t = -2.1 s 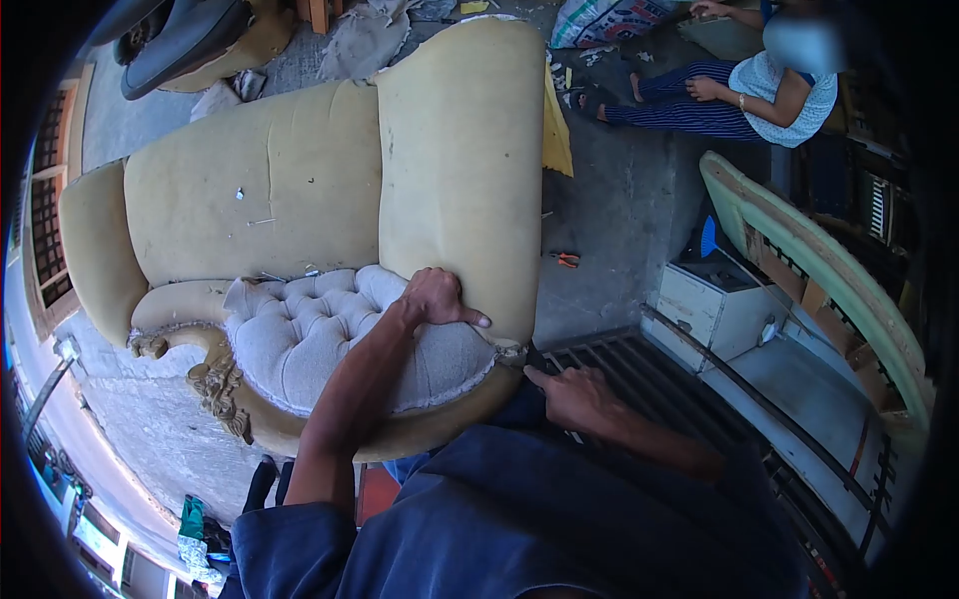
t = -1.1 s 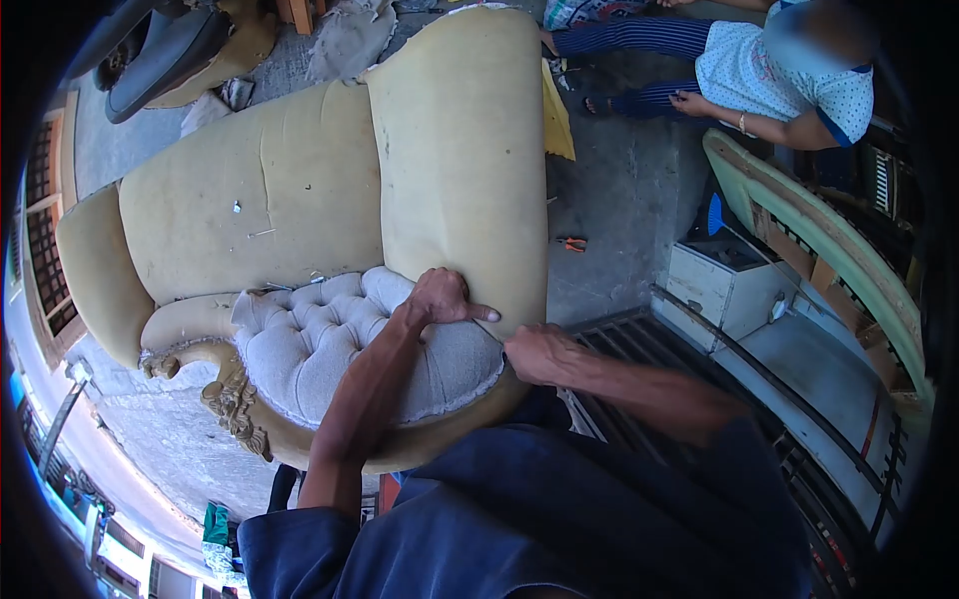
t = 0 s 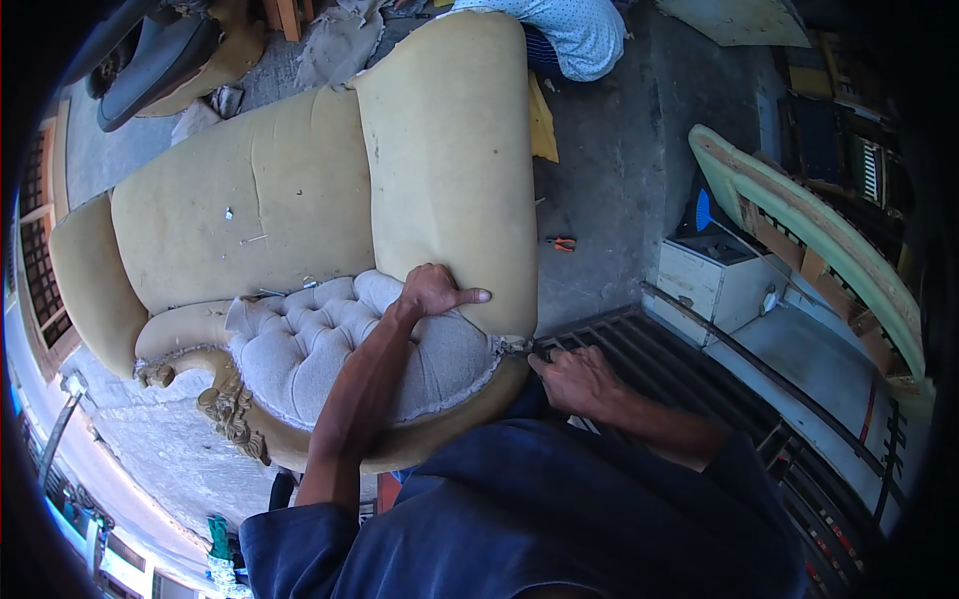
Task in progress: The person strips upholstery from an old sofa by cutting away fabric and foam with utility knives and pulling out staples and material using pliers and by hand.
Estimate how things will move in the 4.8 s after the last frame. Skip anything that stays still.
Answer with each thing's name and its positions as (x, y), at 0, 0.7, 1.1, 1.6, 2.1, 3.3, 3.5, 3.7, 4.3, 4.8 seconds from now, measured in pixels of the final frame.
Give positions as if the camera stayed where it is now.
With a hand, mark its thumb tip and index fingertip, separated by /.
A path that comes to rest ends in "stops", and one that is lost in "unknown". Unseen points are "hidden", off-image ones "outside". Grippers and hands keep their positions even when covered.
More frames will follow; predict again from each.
left hand: (488, 294)/(445, 297) (488, 296)/(444, 296) (490, 293)/(445, 293) (487, 298)/(444, 290) (488, 291)/(446, 284) (477, 318)/(445, 299) (477, 319)/(448, 297) (477, 321)/(448, 297) (475, 314)/(450, 296) (481, 320)/(447, 299)
right hand: (551, 373)/(539, 356) (543, 380)/(536, 358) (542, 381)/(535, 357) (539, 388)/(530, 363) (544, 350)/(538, 348) (552, 367)/(550, 357) (550, 369)/(546, 357) (544, 364)/(541, 357) (544, 379)/(539, 375) (549, 363)/(542, 357)

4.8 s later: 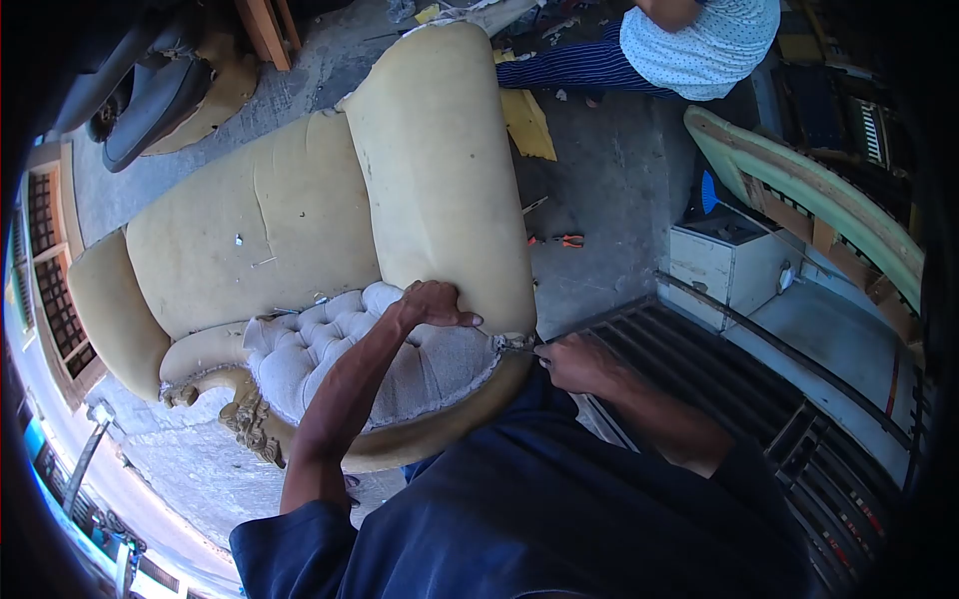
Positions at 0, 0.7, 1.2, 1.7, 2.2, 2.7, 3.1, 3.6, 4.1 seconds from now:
dark-handled knife: (535, 347) (528, 343) (537, 341) (584, 303) (505, 279) (509, 270) (537, 270) (540, 321) (540, 317)
light grey tufted upholstery fabric: (348, 352) (359, 347) (357, 349) (363, 361) (404, 373) (478, 396) (478, 396) (394, 375) (383, 389)
small white fabric strip: hidden hidden hidden hidden (484, 355) (488, 360) (526, 196) (525, 216) (525, 216)
left hand: (478, 320)/(446, 303) (480, 311)/(469, 301) (468, 341)/(467, 322) (500, 361)/(492, 349) (536, 406)/(515, 403) (565, 363)/(564, 396) (591, 284)/(603, 248) (469, 353)/(478, 331) (466, 351)/(466, 327)
right hand: (546, 357)/(540, 351) (535, 345)/(522, 328) (541, 344)/(529, 331) (584, 315)/(583, 297) (511, 293)/(512, 276) (524, 280)/(512, 272) (547, 281)/(535, 271) (532, 345)/(528, 325) (527, 339)/(523, 323)

